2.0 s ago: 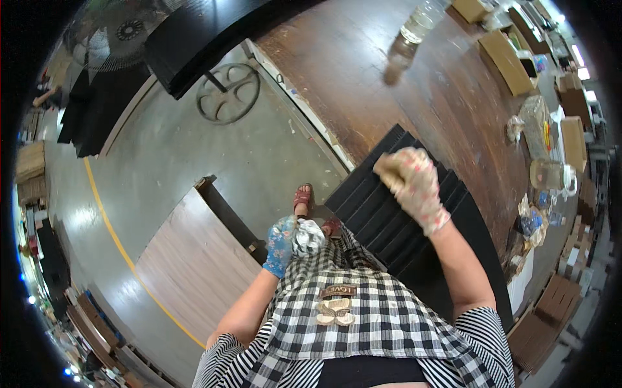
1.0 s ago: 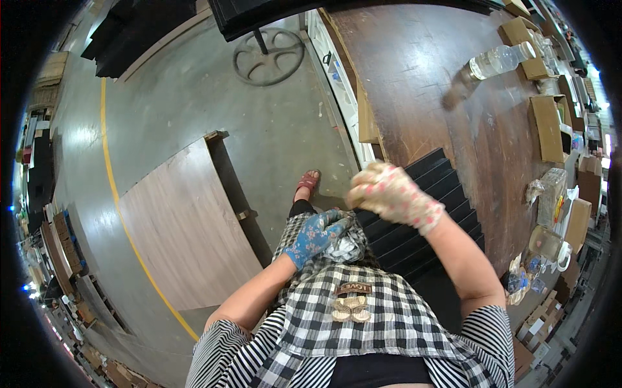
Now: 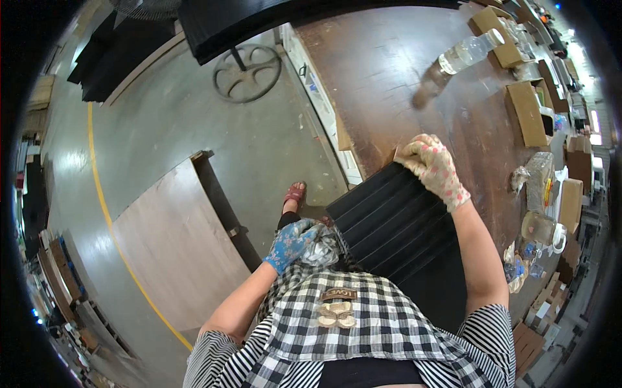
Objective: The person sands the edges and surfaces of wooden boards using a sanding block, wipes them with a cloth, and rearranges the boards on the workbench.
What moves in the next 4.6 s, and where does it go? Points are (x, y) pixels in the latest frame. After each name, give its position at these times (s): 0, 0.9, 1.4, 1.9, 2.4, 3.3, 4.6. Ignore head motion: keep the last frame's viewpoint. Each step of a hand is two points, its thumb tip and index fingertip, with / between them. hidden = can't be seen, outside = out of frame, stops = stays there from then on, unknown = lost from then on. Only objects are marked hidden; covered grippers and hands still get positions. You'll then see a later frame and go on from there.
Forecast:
small sanding block: (399, 154) (353, 201) (380, 210) (420, 175) (466, 211) (446, 190) (492, 194)
crumpled gray-white cloth: (320, 248) (307, 240) (340, 259) (311, 221) (409, 189) (441, 193) (360, 275)
left hand: (316, 230)/(317, 227) (297, 225)/(299, 224) (341, 239)/(343, 236) (302, 215)/(303, 204) (397, 205)/(409, 183) (425, 216)/(440, 203) (372, 287)/(354, 260)
right hand: (401, 162)/(405, 157) (349, 222)/(349, 217) (363, 226)/(360, 220) (405, 193)/(404, 189) (486, 224)/(484, 212) (485, 218)/(481, 205) (502, 210)/(498, 198)

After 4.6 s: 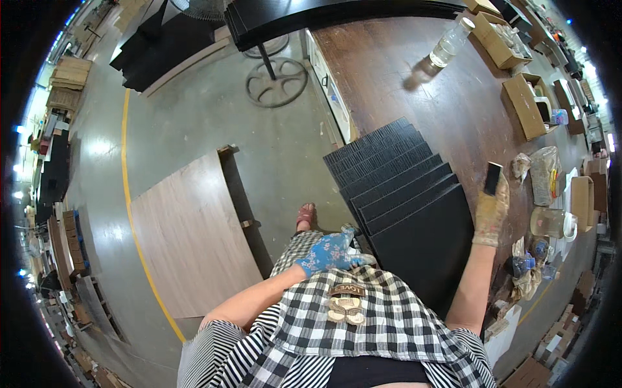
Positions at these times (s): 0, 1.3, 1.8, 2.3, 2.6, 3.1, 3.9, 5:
small sanding block: (493, 178) (349, 159) (325, 128) hidden hidden hidden hidden hidden
crumpled gray-white cloth: (354, 246) (311, 155) (293, 139) hidden hidden hidden hidden hidden
stack of long black boards: (413, 238) (413, 287) (417, 305) (407, 282) (407, 276) (405, 271) (407, 276) (404, 278)
left hand: (365, 258)/(350, 234) (327, 137)/(333, 127) (319, 119)/(316, 124) (332, 126)/(323, 131) (343, 106)/(326, 120) (337, 110)/(332, 123) (334, 107)/(328, 119) (332, 108)/(325, 122)
right hand: (500, 181)/(495, 171) (455, 371)/(451, 381) (454, 379)/(448, 382) (451, 374)/(446, 373) (456, 371)/(449, 365) (458, 367)/(450, 365) (463, 362)/(453, 363) (464, 366)/(453, 367)

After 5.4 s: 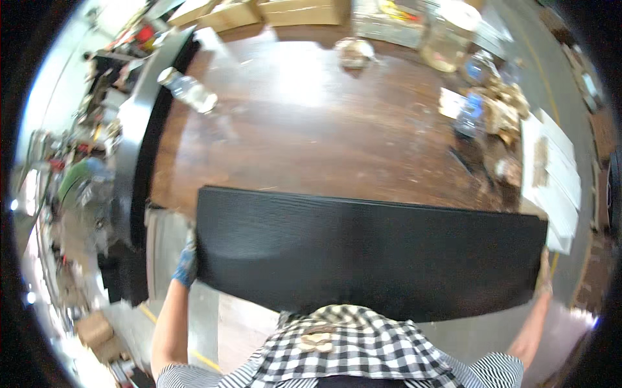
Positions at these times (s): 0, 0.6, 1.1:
stack of long black boards: (369, 257) (352, 247) (324, 237)
left hand: (191, 230)/(204, 227) (195, 225)/(203, 222) (211, 281)/(222, 277)
right hand: (546, 250)/(537, 246) (543, 241)/(542, 238) (411, 144)/(402, 130)

